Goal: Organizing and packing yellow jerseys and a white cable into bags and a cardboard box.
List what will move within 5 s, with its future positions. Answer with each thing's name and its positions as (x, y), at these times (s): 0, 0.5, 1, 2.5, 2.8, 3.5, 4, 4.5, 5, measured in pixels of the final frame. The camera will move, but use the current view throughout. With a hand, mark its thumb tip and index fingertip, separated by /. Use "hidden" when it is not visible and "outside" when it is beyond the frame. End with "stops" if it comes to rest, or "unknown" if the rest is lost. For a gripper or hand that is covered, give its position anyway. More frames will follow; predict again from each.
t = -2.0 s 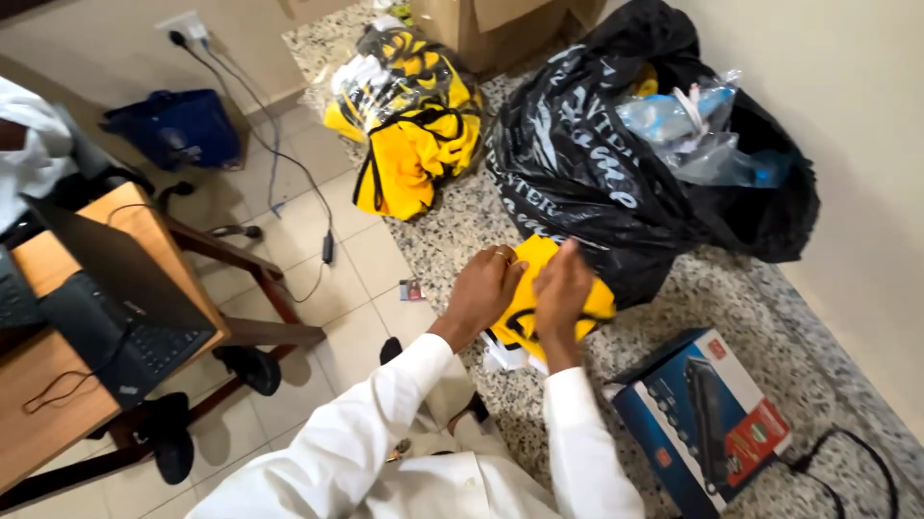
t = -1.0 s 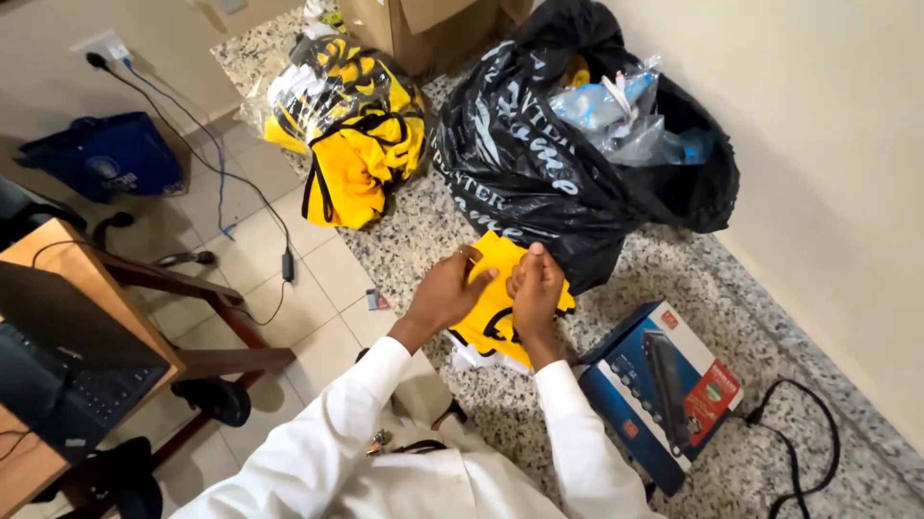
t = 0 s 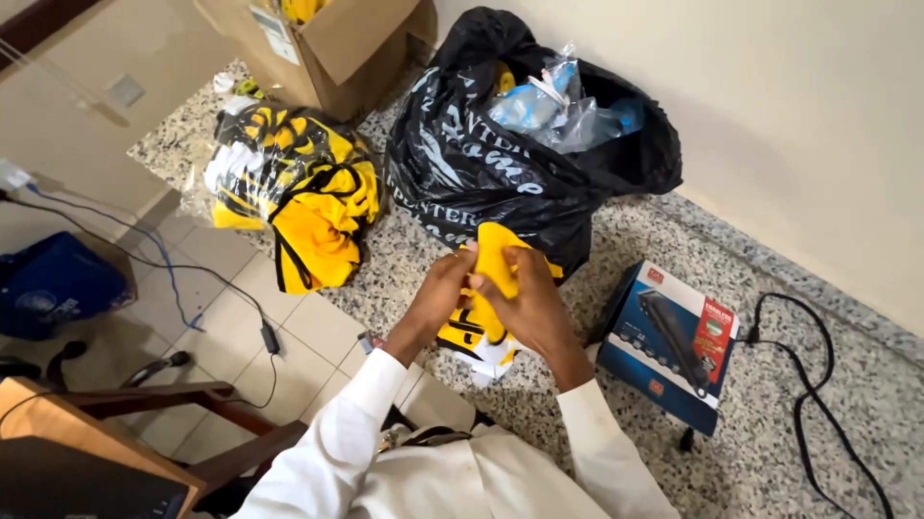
stack of folded yellow jerseys: (491, 300) (500, 294) (497, 301) (487, 307) (489, 311) (496, 313) (468, 308) (441, 301) (457, 291)
left hand: (478, 252)/(487, 266) (472, 280)/(458, 272) (447, 279)/(457, 289) (446, 256)/(469, 278) (470, 283)/(470, 285) (480, 286)/(437, 258) (444, 273)/(423, 265) (391, 280)/(398, 277) (412, 271)/(420, 257)
right hand: (478, 280)/(509, 252) (496, 291)/(507, 261) (487, 321)/(505, 267) (491, 306)/(489, 290) (533, 272)/(550, 256) (539, 307)/(517, 306) (541, 298)/(511, 313) (495, 286)/(481, 277) (517, 299)/(510, 288)

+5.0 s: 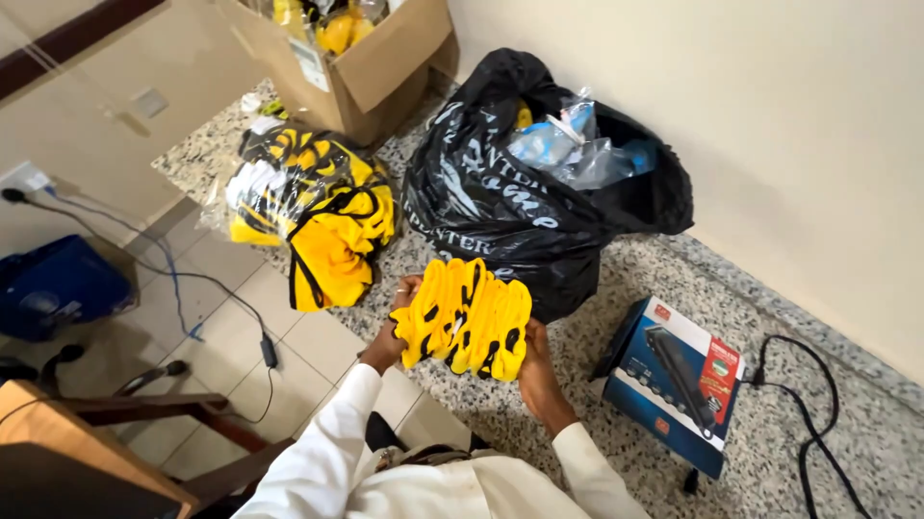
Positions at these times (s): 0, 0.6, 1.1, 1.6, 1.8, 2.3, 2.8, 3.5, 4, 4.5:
stack of folded yellow jerseys: (465, 320) (461, 322) (473, 345) (469, 352) (472, 326) (475, 343) (488, 331) (481, 344) (495, 325) (494, 319)
left hand: (422, 299)/(430, 285) (415, 272)/(435, 295) (425, 291)/(445, 292) (430, 313)/(425, 304) (428, 281)/(422, 287) (407, 293)/(444, 291) (433, 275)/(434, 268) (435, 300)/(437, 300) (494, 309)/(492, 291) (503, 302)/(496, 283)
right hand: (524, 329)/(518, 318) (511, 304)/(489, 309) (538, 314)/(512, 313) (523, 326)/(513, 340) (525, 311)/(502, 311) (549, 329)/(541, 308) (555, 330)/(537, 313) (541, 333)/(525, 326) (526, 333)/(499, 322) (522, 345)/(519, 353)

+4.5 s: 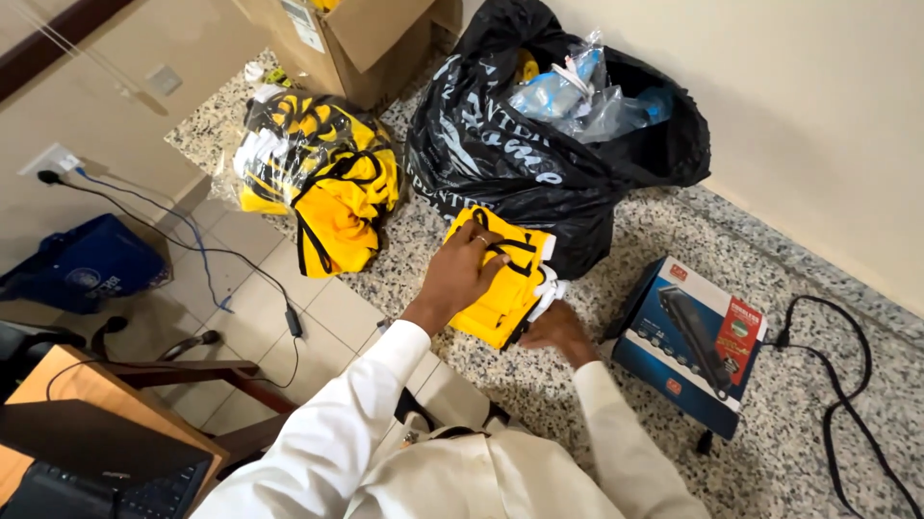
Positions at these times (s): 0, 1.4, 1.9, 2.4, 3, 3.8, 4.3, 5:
stack of folded yellow jerseys: (498, 277) (492, 281) (492, 274) (504, 272) (509, 273) (522, 268) (518, 283) (504, 278)
left hand: (504, 255)/(497, 236) (425, 260)/(443, 276) (444, 219)/(457, 224) (464, 208)/(471, 209) (459, 221)/(459, 214) (473, 237)/(478, 243) (457, 238)/(504, 253) (458, 215)/(473, 221)
right hand: (529, 305)/(526, 314) (493, 253)/(516, 224) (498, 271)/(532, 244) (530, 268)/(541, 249) (572, 253)/(570, 245) (552, 266)/(532, 255) (583, 249)/(538, 247) (585, 272)/(582, 261)

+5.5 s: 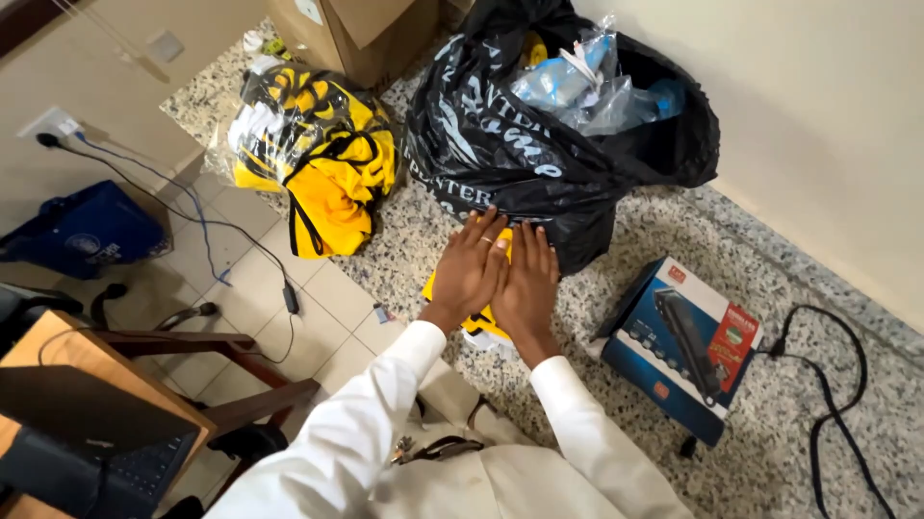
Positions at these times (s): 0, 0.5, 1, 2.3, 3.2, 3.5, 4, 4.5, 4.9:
clear plastic bag of yellow jerseys: (310, 138) (310, 138) (310, 138) (290, 130) (307, 137) (294, 134) stops
loose yellow jersey with black trim: (329, 211) (329, 211) (329, 211) (305, 197) (346, 174) (338, 172) stops
left hand: (501, 241)/(501, 216) (495, 241)/(502, 215) (463, 199)/(471, 169) (263, 211)/(267, 206) (311, 187)/(298, 177) (257, 115)/(268, 123) (184, 46)/(233, 20) (224, 27)/(225, 25) (270, 39)/(261, 25)
right hand: (500, 249)/(516, 220) (505, 250)/(517, 219) (488, 240)/(510, 189) (269, 226)/(284, 171) (312, 153)/(323, 142) (345, 106)/(344, 98) (158, 45)/(156, 6) (267, 24)/(271, 32) (261, 32)/(268, 44)

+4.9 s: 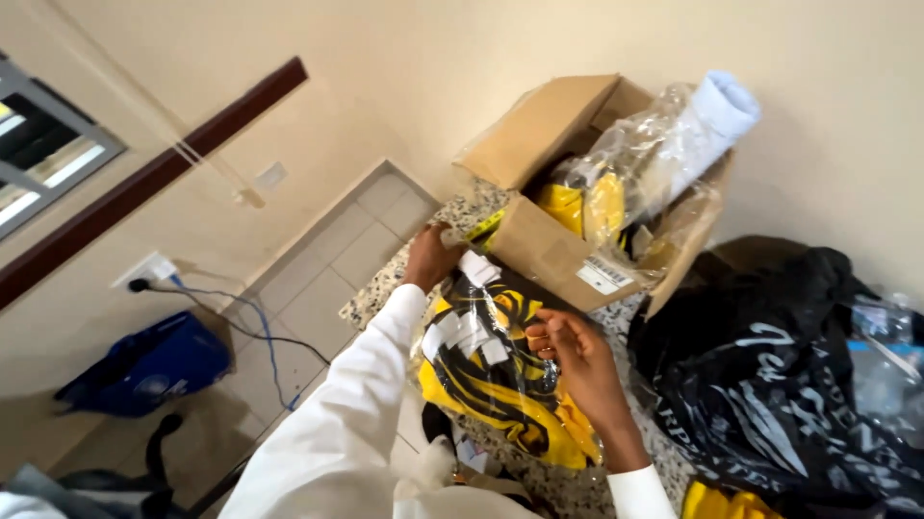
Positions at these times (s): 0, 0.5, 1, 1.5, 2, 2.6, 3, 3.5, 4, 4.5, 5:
coiled white cable: (915, 363) (915, 363) (915, 363) (915, 363) (915, 363) (915, 363) (915, 363) (897, 364) outside outside (673, 421)
left hand: (464, 245)/(449, 224) (456, 238)/(447, 212) (462, 278)/(501, 256) (384, 317)/(438, 258) (563, 411)/(618, 341) (791, 497)/(800, 418) (844, 483)/(854, 422) (867, 451)/(876, 442) (808, 472)/(811, 461) outside (765, 472)/(766, 457)
right hand: (557, 320)/(540, 313) (532, 311)/(520, 304) (466, 335)/(469, 278) (777, 406)/(698, 367) outside (826, 517)/(796, 420) (907, 498)/(912, 429) outside outside outside (809, 502)/(795, 472)

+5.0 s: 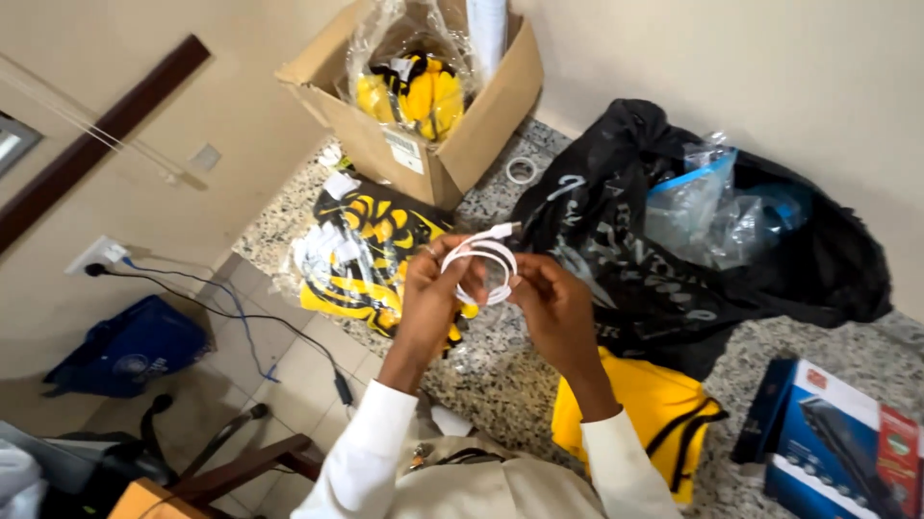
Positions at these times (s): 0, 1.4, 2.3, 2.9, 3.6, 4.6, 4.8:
coiled white cable: (481, 270) (430, 321) (454, 386) (451, 378) (485, 441) (487, 457) (460, 466)
left hand: (465, 253)/(475, 247) (384, 340)/(377, 313) (385, 438)/(380, 383) (365, 432)/(375, 392) (462, 512)/(461, 479) outside/(486, 511) outside/(424, 516)
right hand: (516, 280)/(512, 261) (428, 339)/(420, 316) (432, 417)/(431, 408) (428, 435)/(419, 425) (508, 510)/(496, 478) (520, 515)/(510, 496) (478, 506)/(458, 509)

